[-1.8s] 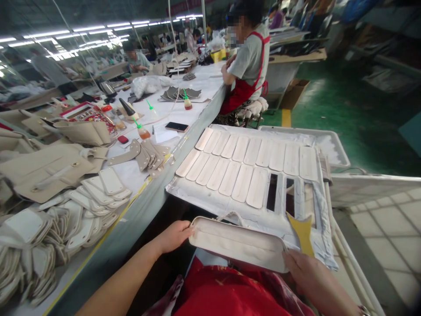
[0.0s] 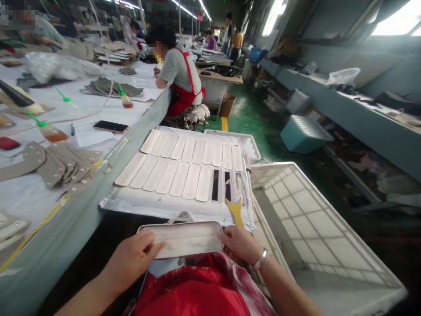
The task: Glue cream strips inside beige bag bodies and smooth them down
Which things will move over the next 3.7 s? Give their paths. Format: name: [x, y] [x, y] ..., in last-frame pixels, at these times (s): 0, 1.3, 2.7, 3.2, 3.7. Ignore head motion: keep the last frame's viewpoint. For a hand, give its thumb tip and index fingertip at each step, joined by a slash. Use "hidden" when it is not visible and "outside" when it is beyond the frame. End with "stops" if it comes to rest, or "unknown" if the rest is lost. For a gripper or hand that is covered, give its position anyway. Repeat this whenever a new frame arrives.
beige bag body with cream strip: [181, 241] [170, 241] hidden hidden hidden
large white plastic crate: [309, 241] [309, 241] [309, 241] [332, 233] [317, 220]
left hand: [163, 245]/[151, 254] [211, 273]/[215, 245] unknown
right hand: [217, 234]/[225, 246] [215, 232]/[221, 237] unknown

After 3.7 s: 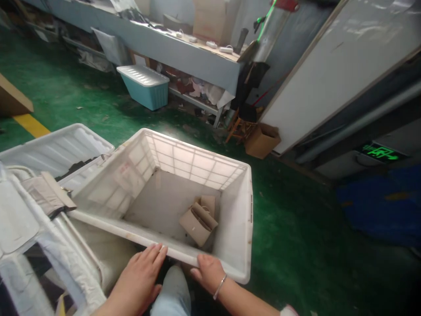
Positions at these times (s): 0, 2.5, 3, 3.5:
right hand: [195, 268]/[198, 263] [201, 211]/[201, 209] [203, 211]/[205, 210] [209, 216]/[210, 214]

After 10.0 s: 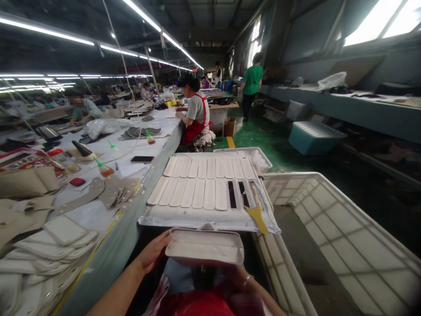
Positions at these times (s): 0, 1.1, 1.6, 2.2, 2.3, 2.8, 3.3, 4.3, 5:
left hand: [173, 233]/[179, 228] [218, 234]/[222, 235] [214, 236]/[223, 239] [216, 239]/[224, 239] [216, 239]/[223, 238] [214, 238]/[220, 238] [201, 235]/[210, 234] [176, 234]/[185, 232] [180, 236]/[186, 235]
right hand: [225, 260]/[228, 268] [236, 235]/[232, 234] [232, 234]/[231, 237] [232, 234]/[233, 241] [230, 231]/[234, 239] [222, 233]/[219, 235] [213, 230]/[210, 234] [187, 230]/[184, 230] [213, 229]/[208, 227]

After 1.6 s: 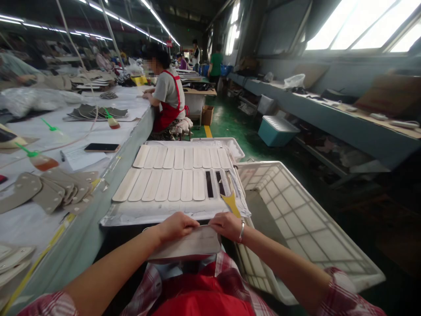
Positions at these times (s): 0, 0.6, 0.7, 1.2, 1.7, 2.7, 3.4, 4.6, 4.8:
beige bag body with cream strip: [185, 244] [184, 244] [184, 244] [184, 242] [179, 241] [177, 240] stops
left hand: [192, 230]/[201, 232] [194, 233]/[203, 231] [194, 233]/[202, 231] [192, 232]/[198, 230] [178, 231]/[188, 228] [149, 234]/[160, 230] [154, 236]/[161, 233] [192, 248]/[195, 250] [193, 247]/[195, 249]
right hand: [211, 225]/[209, 228] [211, 226]/[211, 232] [209, 223]/[212, 230] [201, 226]/[198, 228] [191, 225]/[188, 228] [163, 228]/[159, 227] [192, 223]/[186, 221] [212, 248]/[209, 251] [212, 247]/[210, 250]

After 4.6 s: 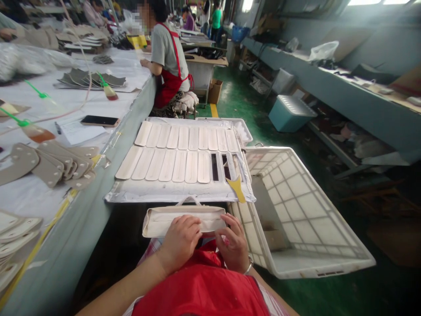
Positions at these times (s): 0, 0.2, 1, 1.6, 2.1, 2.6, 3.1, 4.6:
left hand: [200, 232]/[203, 233] [201, 230]/[203, 232] [201, 228]/[201, 230] [194, 226]/[194, 224] [179, 223]/[181, 224] [156, 224]/[154, 225] [151, 224]/[152, 225] [211, 234]/[215, 206]
right hand: [221, 232]/[217, 235] [220, 231]/[218, 234] [209, 228]/[204, 234] [201, 226]/[197, 234] [188, 225]/[184, 232] [177, 222]/[175, 231] [161, 223]/[159, 234] [236, 187]/[239, 187]

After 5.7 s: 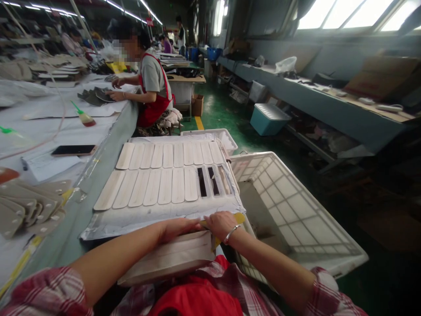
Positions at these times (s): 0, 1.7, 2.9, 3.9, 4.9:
yellow plastic scraper: [225, 224] [222, 220] [225, 220] [228, 269] [223, 263]
left hand: [201, 221]/[207, 237] [203, 230]/[201, 239] [206, 238]/[205, 245] [212, 260]/[207, 228] [200, 257]/[210, 226]
right hand: [205, 217]/[212, 225] [197, 223]/[205, 230] [200, 227]/[209, 232] [222, 270]/[220, 278] [214, 261]/[212, 255]

